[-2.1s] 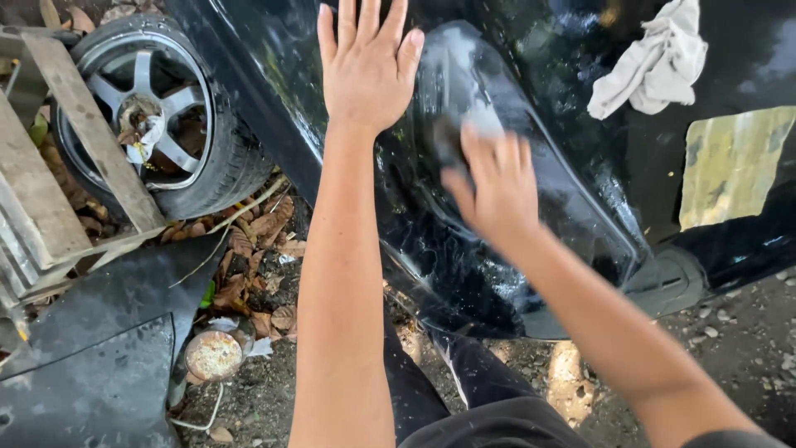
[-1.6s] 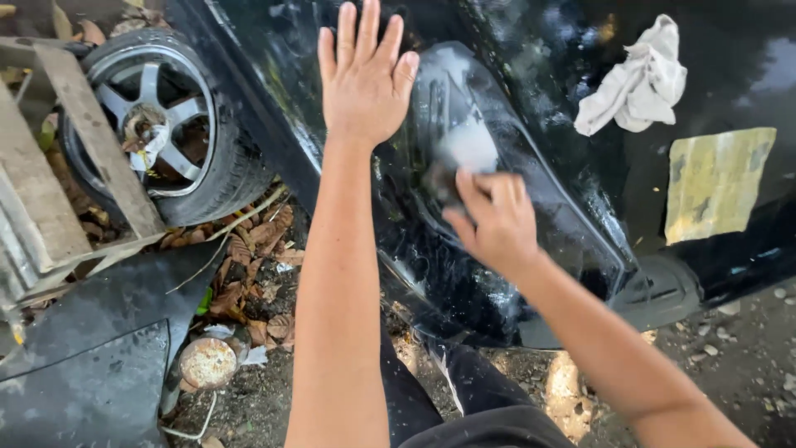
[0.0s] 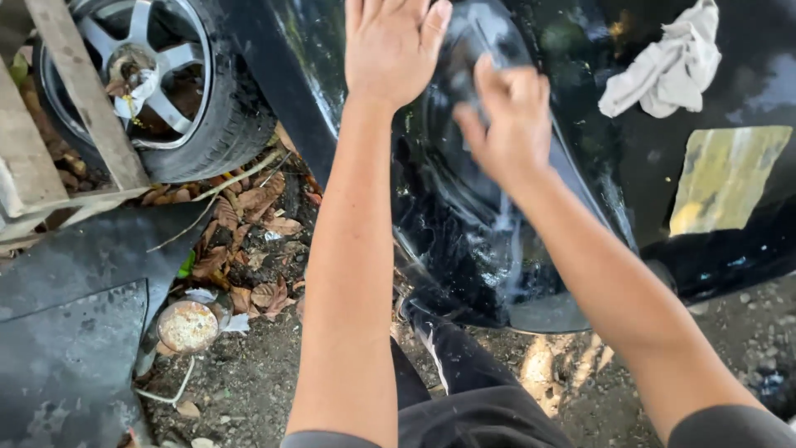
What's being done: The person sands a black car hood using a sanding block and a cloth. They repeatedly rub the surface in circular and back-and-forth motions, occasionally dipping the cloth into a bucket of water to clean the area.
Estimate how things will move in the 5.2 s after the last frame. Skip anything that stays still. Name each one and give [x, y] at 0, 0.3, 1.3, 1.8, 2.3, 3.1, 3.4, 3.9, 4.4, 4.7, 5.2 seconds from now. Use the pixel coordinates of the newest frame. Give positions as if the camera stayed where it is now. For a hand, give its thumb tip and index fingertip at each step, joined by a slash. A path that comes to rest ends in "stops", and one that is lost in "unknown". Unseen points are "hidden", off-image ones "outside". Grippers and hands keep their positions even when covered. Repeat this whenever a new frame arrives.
dark sanding block: [473, 77] [508, 221] [498, 171] [527, 153] [527, 68] [533, 62] [539, 86] [535, 76] [560, 146] [561, 128] [544, 106]
white cloth: [665, 67] [665, 67] [665, 67] [620, 69] [726, 34] [691, 38] [695, 30] [695, 23] [712, 21] [712, 18] [702, 28]
left hand: [444, 16]/outside [471, 72]/outside [536, 222]/[506, 168] [534, 196]/[534, 155] [532, 119]/[538, 68] [532, 105]/[546, 52] [533, 127]/[550, 78] [537, 132]/[547, 84] [548, 156]/[568, 111] [550, 136]/[572, 85] [541, 138]/[558, 85]
right hand: [460, 126]/[476, 77] [500, 246]/[521, 209] [596, 159]/[642, 116] [602, 76]/[629, 68] [702, 56]/[718, 39] [689, 55]/[709, 36] [696, 45]/[714, 25] [694, 42]/[710, 22] [710, 39]/[730, 21] [708, 38]/[730, 17] [697, 48]/[716, 30]

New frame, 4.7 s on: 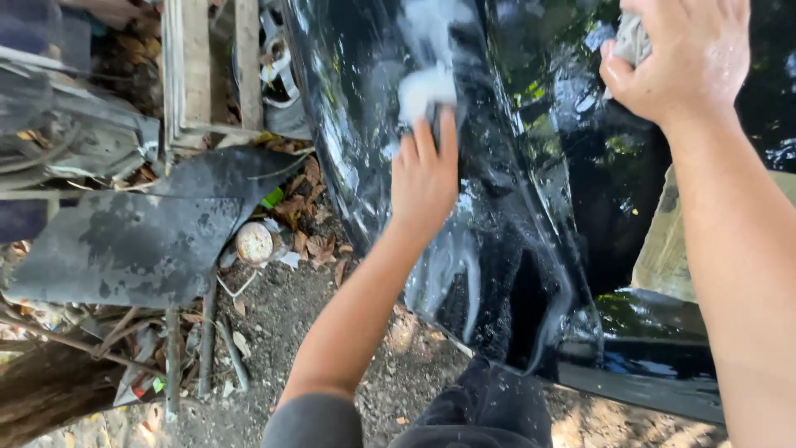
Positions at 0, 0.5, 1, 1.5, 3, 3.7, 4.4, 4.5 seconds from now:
dark sanding block: [437, 127] [417, 104] [409, 67] [442, 134] [453, 136] [446, 136] [457, 149] [457, 144]
white cloth: [633, 39] [635, 51] [636, 48] [645, 47] stops
left hand: [434, 134]/[433, 88] [424, 135]/[422, 87] [425, 118]/[423, 69] [436, 150]/[439, 111] [446, 148]/[453, 108] stops
right hand: [636, 60]/[643, 37] [636, 73]/[642, 51] [639, 69]/[643, 47] [642, 64]/[649, 43] [645, 71]/[652, 46] [638, 69]/[652, 47] stops

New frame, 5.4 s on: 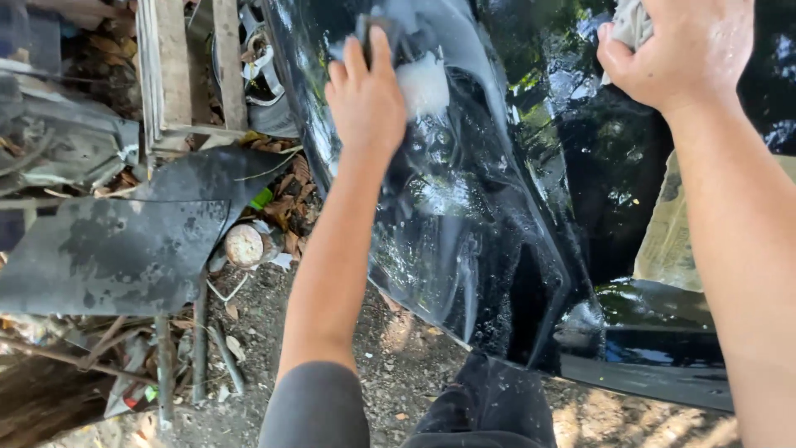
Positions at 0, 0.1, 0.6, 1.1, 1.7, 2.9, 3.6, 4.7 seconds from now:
dark sanding block: [372, 40] [407, 113] [388, 83] [388, 80] [369, 83] [400, 5] [405, 28] [396, 14]
white cloth: [629, 25] [638, 19] [637, 33] [653, 29] [637, 30] [648, 11] [653, 13] [669, 5]
left hand: [388, 89]/[385, 44] [400, 126]/[398, 84] [405, 117]/[393, 76] [408, 115]/[391, 74] [391, 121]/[378, 81] [417, 57]/[408, 5] [422, 65]/[409, 20] [423, 64]/[412, 17]
right hand: [636, 46]/[649, 24] [642, 41]/[653, 18] [645, 43]/[656, 20] [647, 45]/[657, 21] [645, 38]/[659, 19] [646, 28]/[661, 8] [650, 31]/[667, 11] [666, 26]/outside

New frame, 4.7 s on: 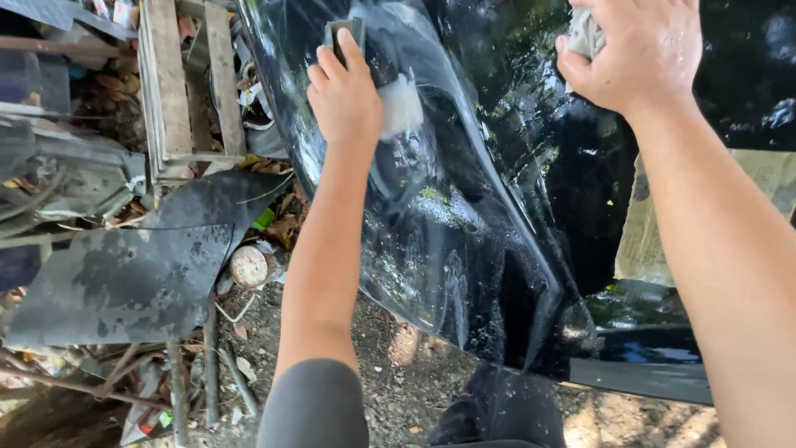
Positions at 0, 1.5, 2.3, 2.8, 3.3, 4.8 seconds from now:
dark sanding block: [345, 44] [366, 64] [415, 132] [417, 163] [381, 166] [379, 137]
white cloth: [585, 35] [584, 29] [593, 33] outside [587, 9] [587, 9]
left hand: [376, 89]/[360, 46] [384, 102]/[370, 58] [406, 139]/[405, 94] [439, 191]/[409, 149] [361, 190]/[357, 156] [351, 166]/[323, 125]
right hand: [591, 49]/[593, 25] [589, 45]/[592, 25] [592, 50]/[597, 20] [607, 21]/outside [376, 196]/[381, 148] [385, 159]/[367, 125]

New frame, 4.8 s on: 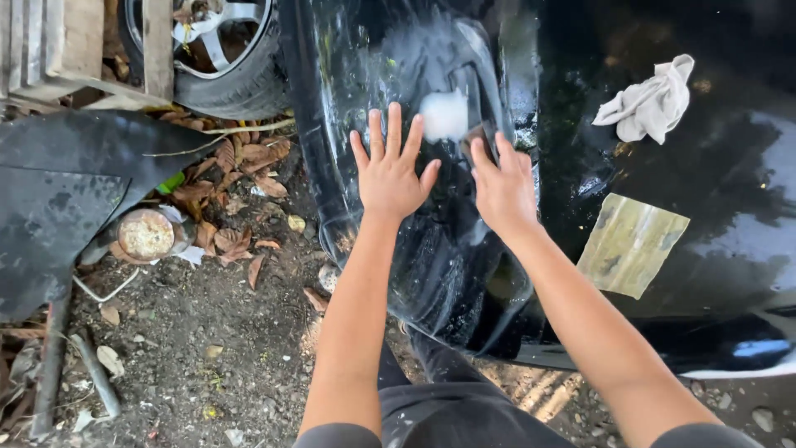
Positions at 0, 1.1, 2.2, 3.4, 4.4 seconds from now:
dark sanding block: [480, 144] [481, 150] [484, 125] [474, 136] [469, 83]
right hand: [476, 165]/[473, 131] [475, 156]/[472, 126] [478, 143]/[473, 112] [467, 145]/[466, 114] [469, 126]/[464, 93]

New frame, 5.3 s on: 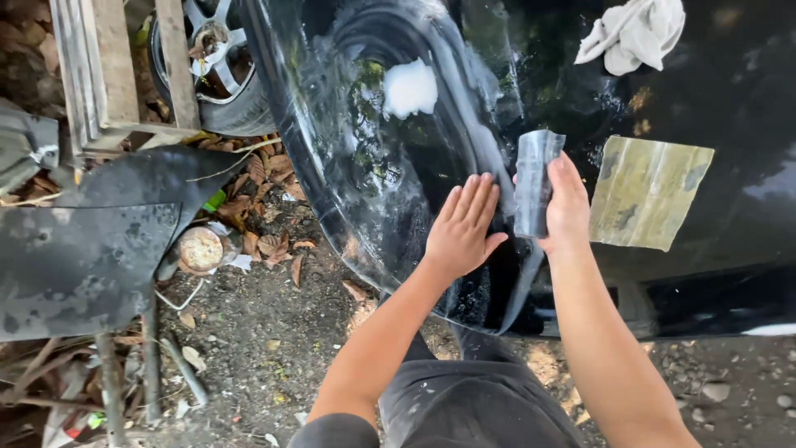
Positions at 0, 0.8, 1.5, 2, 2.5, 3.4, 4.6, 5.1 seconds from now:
dark sanding block: [535, 184] [550, 208] [476, 167] [475, 168] [474, 168] [476, 170] [486, 179] [454, 135]
left hand: [505, 234]/[492, 184] [468, 161]/[462, 111] [435, 85]/[436, 73] [435, 57]/[440, 54] [432, 68]/[436, 52] [432, 74]/[436, 57] [428, 93]/[422, 22] [395, 140]/[387, 73]
right hand: [554, 162]/[540, 146] [558, 189]/[547, 169] [469, 186]/[478, 158] [463, 183]/[470, 157] [462, 185]/[469, 159] [464, 186]/[472, 160] [485, 175]/[498, 151] [452, 156]/[454, 126]

